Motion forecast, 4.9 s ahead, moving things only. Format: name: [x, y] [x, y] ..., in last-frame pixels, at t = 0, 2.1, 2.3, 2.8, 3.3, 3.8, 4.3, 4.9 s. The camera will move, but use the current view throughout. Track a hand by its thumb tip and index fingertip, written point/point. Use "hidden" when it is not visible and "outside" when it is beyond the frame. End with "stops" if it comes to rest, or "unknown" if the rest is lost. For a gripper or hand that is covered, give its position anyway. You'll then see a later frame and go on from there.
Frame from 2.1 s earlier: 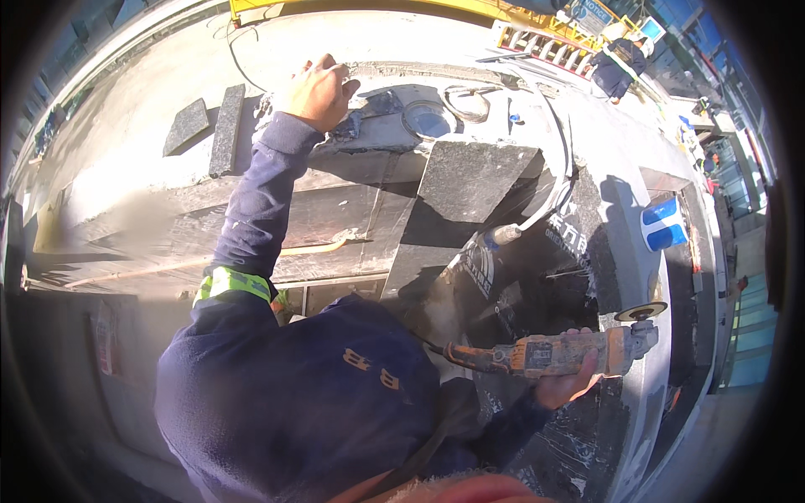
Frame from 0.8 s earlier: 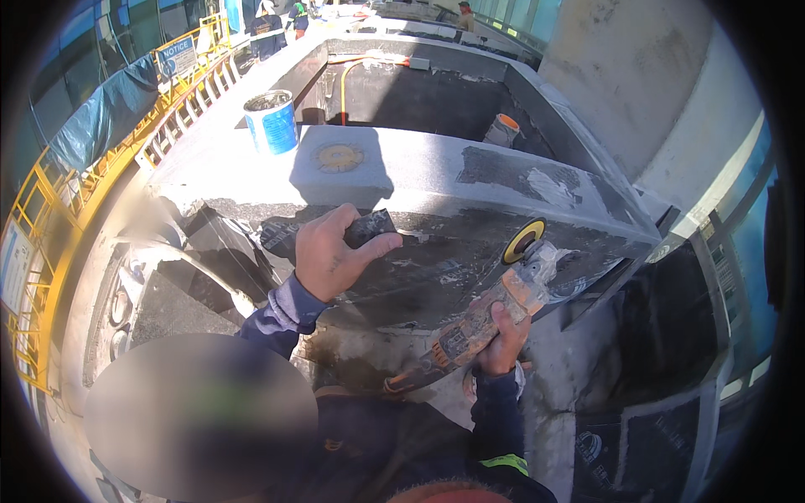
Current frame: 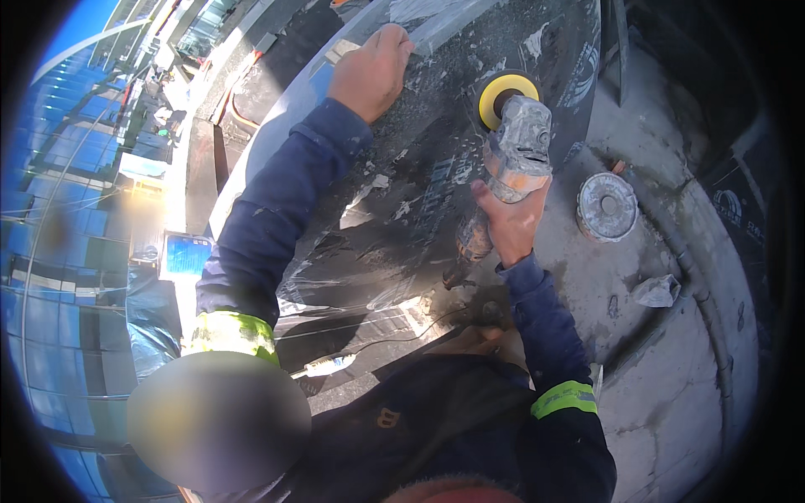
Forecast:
angle grinder with yellow disc: [507, 170] [489, 151] [520, 144] [466, 142] [455, 145] [455, 140] [460, 139] [462, 127]
stained metal putty knife: hidden [418, 49] [423, 52] [397, 75] stops
left hand: [411, 52]/[405, 44] [420, 79]/[420, 53] [400, 97]/[418, 80] [383, 102]/[393, 74] [386, 97]/[404, 58] [387, 96]/[399, 71] stops
right hand: [475, 179]/[523, 157] [458, 158]/[501, 135] [487, 149]/[529, 131] [433, 154]/[478, 134] [419, 159]/[464, 137] [422, 157]/[467, 131] [426, 156]/[469, 131] [427, 139]/[471, 118]

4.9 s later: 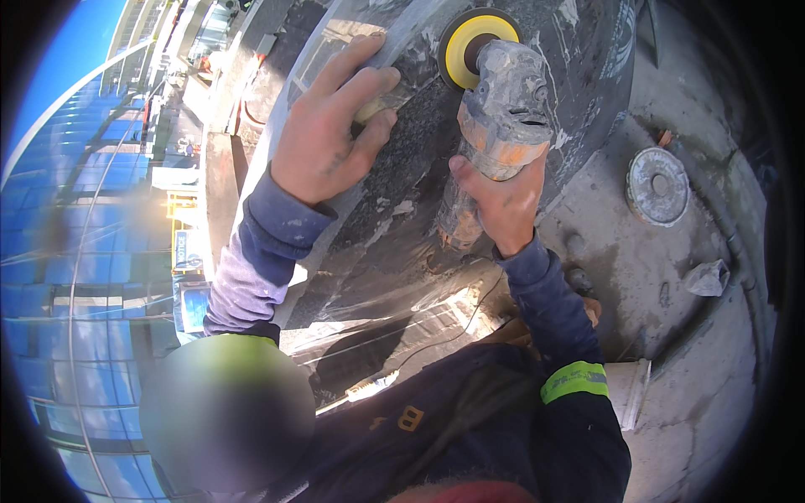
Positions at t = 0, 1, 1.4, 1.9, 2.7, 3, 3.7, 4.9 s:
angle grinder with yellow disc: [496, 138] [492, 124] [494, 136] [564, 165] [728, 127] [357, 499] outside outside
stained metal putty knife: [380, 104] [379, 106] [377, 107] [334, 125] [278, 154] stops
left hand: [385, 115]/[393, 77] [384, 115]/[393, 78] [384, 116]/[391, 78] [411, 111]/[401, 86] [662, 351]/[567, 218] [557, 387]/[476, 360] outside outside
right hand: [450, 162]/[506, 121] [445, 151]/[505, 107] [448, 165]/[502, 122] [537, 167]/[588, 127] [680, 56]/outside [399, 385]/[342, 247] outside outside

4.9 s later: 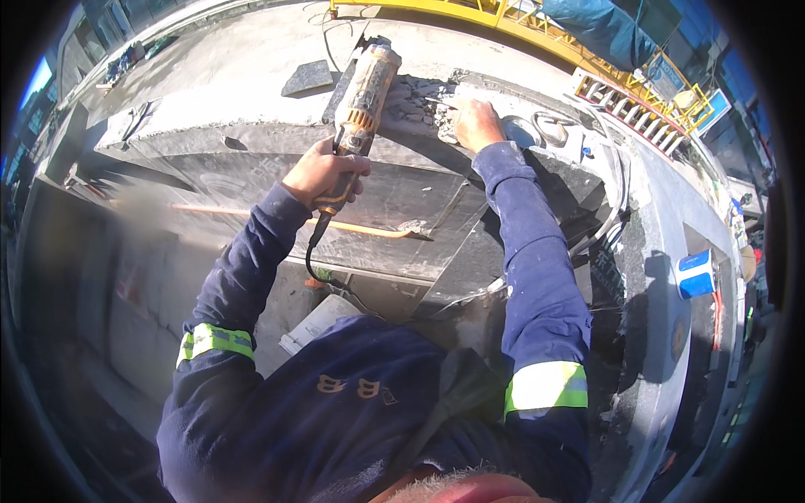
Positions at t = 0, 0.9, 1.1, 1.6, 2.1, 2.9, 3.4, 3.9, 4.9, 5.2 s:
angle grinder with yellow disc: [361, 111] [360, 113] [360, 113] [364, 115] [351, 119] [330, 102] [329, 95] [336, 77] stops
stained metal putty knife: [663, 431] [663, 431] [663, 431] [663, 431] [663, 431] [663, 431] [663, 431] [663, 432] [686, 306] [681, 309]
stained metal putty knife: hidden [541, 132] [553, 139] [572, 172] [576, 197] [606, 345] [640, 458] [638, 489] [733, 276] [712, 263]
left hand: [363, 166]/[360, 159] [359, 163]/[359, 165] [359, 163]/[357, 165] [366, 161]/[368, 160] [330, 147]/[353, 162] [302, 133]/[300, 118] [335, 105]/[320, 81] [652, 423]/[667, 410] [665, 289]/[680, 290] [665, 295]/[675, 294]
right hand: [453, 110]/[448, 106] [537, 136]/[539, 125] [549, 145]/[553, 135] [573, 173]/[574, 168] [582, 197]/[579, 179] [606, 348]/[618, 350] [631, 463]/[629, 472] [627, 493]/[628, 500] [736, 292]/[739, 285] [716, 271]/[718, 268]

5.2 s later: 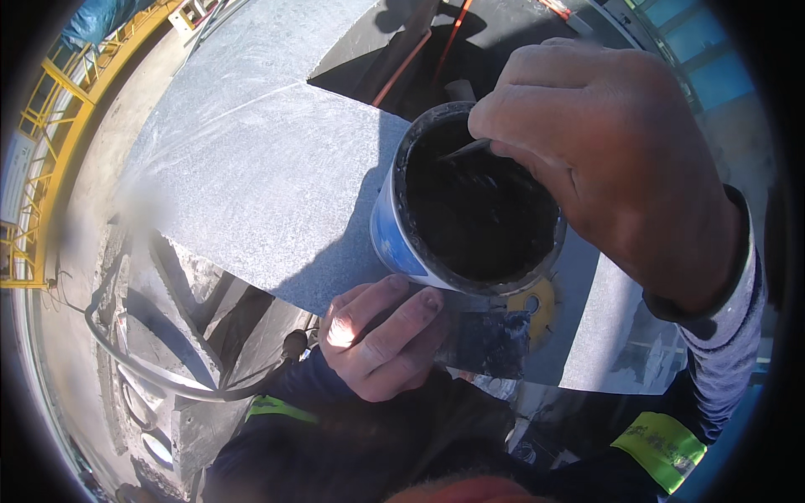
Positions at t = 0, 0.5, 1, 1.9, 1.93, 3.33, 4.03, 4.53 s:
stained metal putty knife: [478, 342] [479, 335] [476, 340] [549, 425] [558, 431] [421, 485] [377, 499] outside
stained metal putty knife: [468, 150] [470, 191] [521, 166] [677, 388] [672, 397] [486, 390] [500, 382] [391, 456]
left hand: [424, 320]/[438, 320] [427, 315]/[436, 318] [421, 323]/[432, 313] [528, 429]/[547, 374] [538, 436]/[559, 382] [421, 482]/[421, 467] [383, 497]/[379, 484] outside
right hand: [508, 140]/[509, 122] [505, 189]/[494, 188] [563, 136]/[555, 109] [676, 420]/[689, 398] [671, 425]/[684, 404] [497, 399]/[497, 393] [504, 382]/[501, 384] [403, 457]/[394, 454]

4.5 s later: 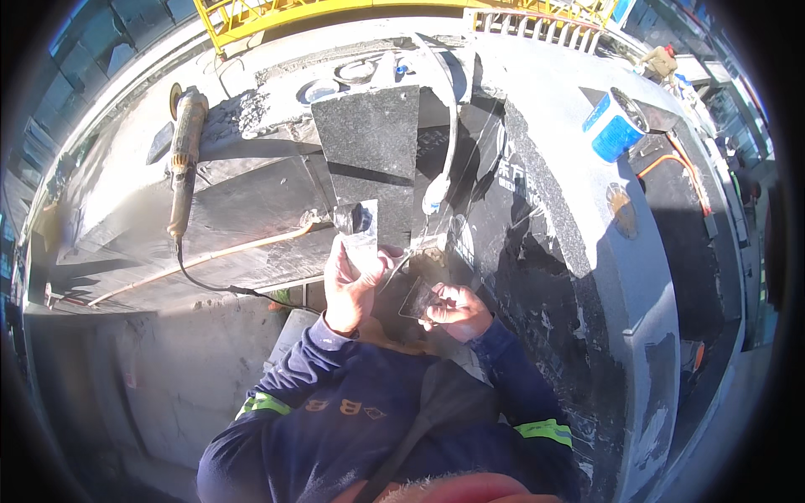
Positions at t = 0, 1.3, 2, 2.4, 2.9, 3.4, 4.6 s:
stained metal putty knife: [360, 233] [274, 183] [267, 205] [275, 199] [275, 204] [293, 205] [531, 284]
stained metal putty knife: [424, 302] [287, 199] [283, 255] [291, 257] [292, 260] [303, 264] [455, 282]
white squeeze tube: [385, 69] hidden outside [480, 51] [471, 63] [515, 78] [615, 266]
left hand: [381, 264]/[368, 235] [278, 200]/[272, 189] [275, 216]/[270, 211] [286, 210]/[278, 202] [285, 218]/[280, 213] [303, 220]/[297, 209] [518, 285]/[530, 283]
right hand: [432, 311]/[426, 305] [407, 100]/[397, 78] outside [476, 51]/[482, 39] [467, 65]/[476, 47] [498, 67]/[502, 57] [635, 232]/[627, 245]

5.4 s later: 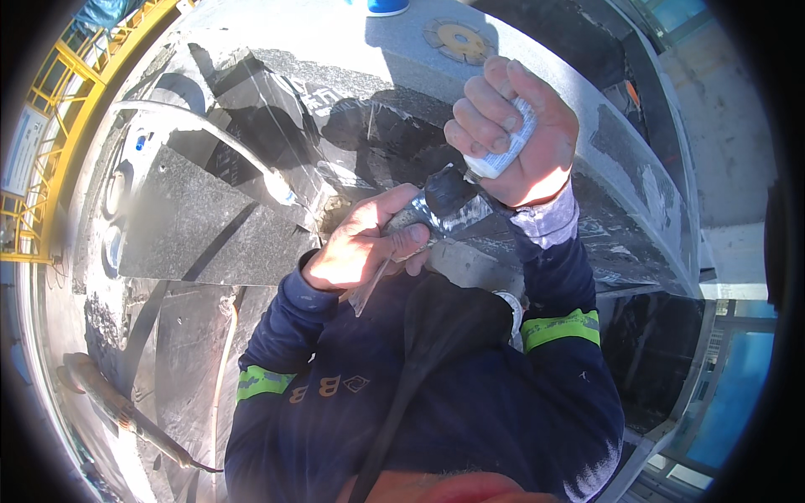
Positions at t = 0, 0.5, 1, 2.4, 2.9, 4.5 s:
stained metal putty knife: [439, 210] [438, 209] [440, 209] [285, 263] [236, 362] [472, 325]
stained metal putty knife: [370, 284] [368, 286] [368, 283] [280, 324] [264, 409] [422, 374]
white squeeze tube: [503, 136] [501, 136] [501, 137] [362, 123] [184, 40] hidden
left hand: [429, 233]/[437, 200] [427, 233]/[437, 203] [425, 229]/[439, 197] [264, 282]/[272, 265] [238, 375]/[238, 368] [456, 328]/[470, 333]
right hand: [517, 64]/[523, 102] [517, 64]/[519, 98] [518, 69]/[520, 102] [364, 104]/[348, 112] [167, 55]/[172, 35] [481, 369]/[476, 368]

